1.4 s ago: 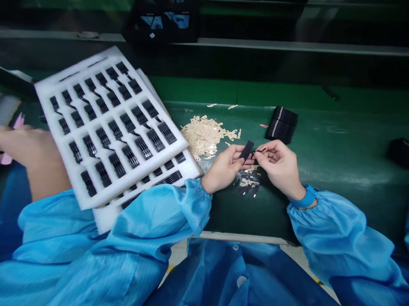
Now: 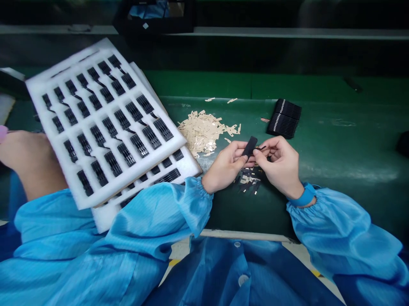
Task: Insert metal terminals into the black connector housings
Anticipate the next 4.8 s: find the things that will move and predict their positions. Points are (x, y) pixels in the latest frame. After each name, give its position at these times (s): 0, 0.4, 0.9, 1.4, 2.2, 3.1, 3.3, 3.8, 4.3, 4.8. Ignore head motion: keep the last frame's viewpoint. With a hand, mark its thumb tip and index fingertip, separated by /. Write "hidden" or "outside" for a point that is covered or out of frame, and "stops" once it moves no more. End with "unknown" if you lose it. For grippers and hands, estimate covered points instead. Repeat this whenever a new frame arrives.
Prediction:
left hand: (251, 157)/(253, 147) (250, 157)/(253, 148) (251, 157)/(254, 148) (252, 158)/(254, 149) (251, 155)/(250, 149) (256, 156)/(248, 155) stops
right hand: (255, 152)/(262, 151) (254, 152)/(261, 151) (254, 152)/(260, 151) (255, 153)/(260, 152) (257, 150)/(260, 144) (259, 151)/(263, 154) (258, 150)/(263, 152) (257, 149)/(263, 151) (265, 145)/(272, 140) (258, 147)/(264, 151)

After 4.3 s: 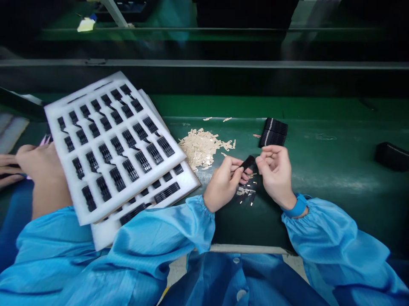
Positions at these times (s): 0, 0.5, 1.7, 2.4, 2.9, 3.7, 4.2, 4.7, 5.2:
black connector housing: (248, 163) (248, 163) (245, 167) (245, 167) (245, 172) stops
right hand: (257, 159)/(263, 154) (251, 161)/(257, 164) (257, 161)/(259, 163) (254, 158)/(257, 163) (251, 165)/(243, 166) (245, 171)/(240, 165) (247, 168)/(241, 164) (246, 170)/(241, 163) (246, 164)/(250, 166)

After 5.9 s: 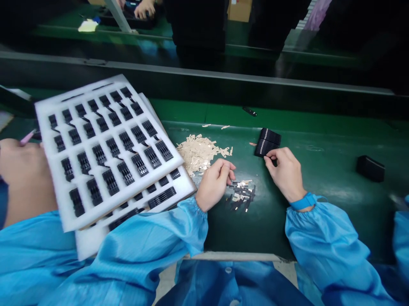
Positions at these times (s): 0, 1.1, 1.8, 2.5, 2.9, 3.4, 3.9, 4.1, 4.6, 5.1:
black connector housing: hidden (220, 161) (226, 162) (231, 174) (234, 180) (234, 174) (234, 174) (224, 164) (236, 175) (219, 160)
small black and gold terminal strip: hidden hidden (242, 185) (244, 176) (248, 171) (244, 167) (249, 161) (248, 161) (242, 169) (246, 165)
left hand: (229, 164)/(233, 171) (223, 157)/(224, 159) (229, 161)/(231, 162) (242, 175)/(232, 182) (244, 186)/(240, 187) (237, 177)/(237, 175) (227, 176)/(234, 164) (221, 168)/(224, 160) (238, 176)/(241, 172) (220, 163)/(219, 167)
right hand: (268, 158)/(268, 158) (245, 175)/(245, 175) (245, 184)/(249, 185) (247, 173)/(244, 172) (250, 165)/(251, 168) (249, 166)/(250, 168) (250, 163)/(252, 164) (250, 163)/(252, 164) (242, 172)/(243, 175) (247, 168)/(248, 170)

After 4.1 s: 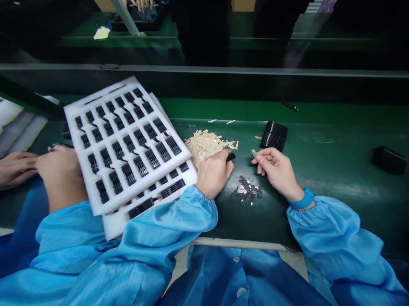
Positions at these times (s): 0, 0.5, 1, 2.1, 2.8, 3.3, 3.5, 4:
black connector housing: (230, 157) (242, 167) (225, 153) (239, 168) (223, 154) (232, 159) (235, 162) (243, 167)
small black and gold terminal strip: (254, 154) (247, 162) (251, 157) (248, 168) (233, 150) (240, 155) (243, 157) (252, 164)
left hand: (227, 162)/(230, 154) (244, 168)/(247, 165) (226, 157)/(225, 161) (244, 172)/(245, 170) (231, 154)/(229, 156) unknown
right hand: (256, 156)/(257, 157) (248, 165)/(249, 168) (252, 161)/(254, 163) (248, 169)/(247, 172) (250, 163)/(250, 166) (256, 158)/(251, 155) (257, 156)/(254, 167) (251, 167)/(255, 169)

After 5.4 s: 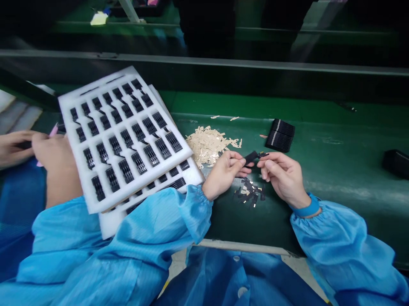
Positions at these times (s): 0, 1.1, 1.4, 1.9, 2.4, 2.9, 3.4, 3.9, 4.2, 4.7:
black connector housing: (250, 158) (251, 160) (251, 160) (251, 160) (251, 160) (250, 160) (246, 159) (248, 163) (250, 166) (252, 166)
small black and gold terminal strip: (262, 156) (257, 161) (257, 161) (257, 160) (257, 161) (255, 161) (252, 159) (256, 162) (257, 165) (259, 166)
left hand: (247, 160)/(241, 159) (250, 167)/(253, 161) (251, 167)/(253, 160) (252, 167)/(253, 160) (251, 167)/(252, 160) (253, 164)/(250, 162) (251, 162)/(248, 160) (251, 168)/(247, 165) (254, 173)/(247, 170) (254, 173)/(249, 170)
right hand: (265, 161)/(261, 160) (256, 163)/(258, 166) (256, 164)/(257, 165) (255, 164)/(257, 166) (256, 164)/(257, 164) (257, 166)/(255, 165) (270, 158)/(263, 154) (259, 165)/(257, 161) (258, 168)/(259, 172) (258, 169)/(260, 172)

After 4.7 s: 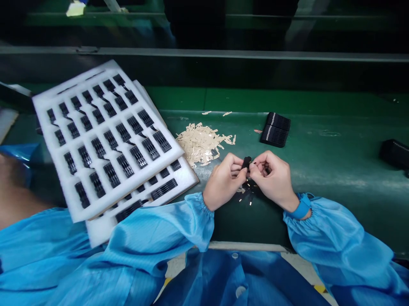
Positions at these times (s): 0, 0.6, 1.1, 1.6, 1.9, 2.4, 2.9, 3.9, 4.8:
black connector housing: (247, 164) (248, 162) (246, 160) (246, 167) (246, 170) (245, 168) (247, 166) (252, 170) (252, 148)
left hand: (250, 171)/(244, 168) (247, 169)/(246, 165) (248, 166)/(243, 163) (250, 166)/(247, 166) (252, 167)/(245, 169) (249, 166)/(243, 168) (249, 165)/(242, 169) (253, 170)/(245, 173) (235, 151)/(240, 162)
right hand: (253, 166)/(256, 169) (254, 163)/(255, 163) (253, 162)/(255, 164) (251, 164)/(254, 162) (251, 169)/(254, 163) (258, 160)/(260, 161) (257, 158)/(259, 162) (254, 162)/(247, 168) (259, 152)/(260, 150)

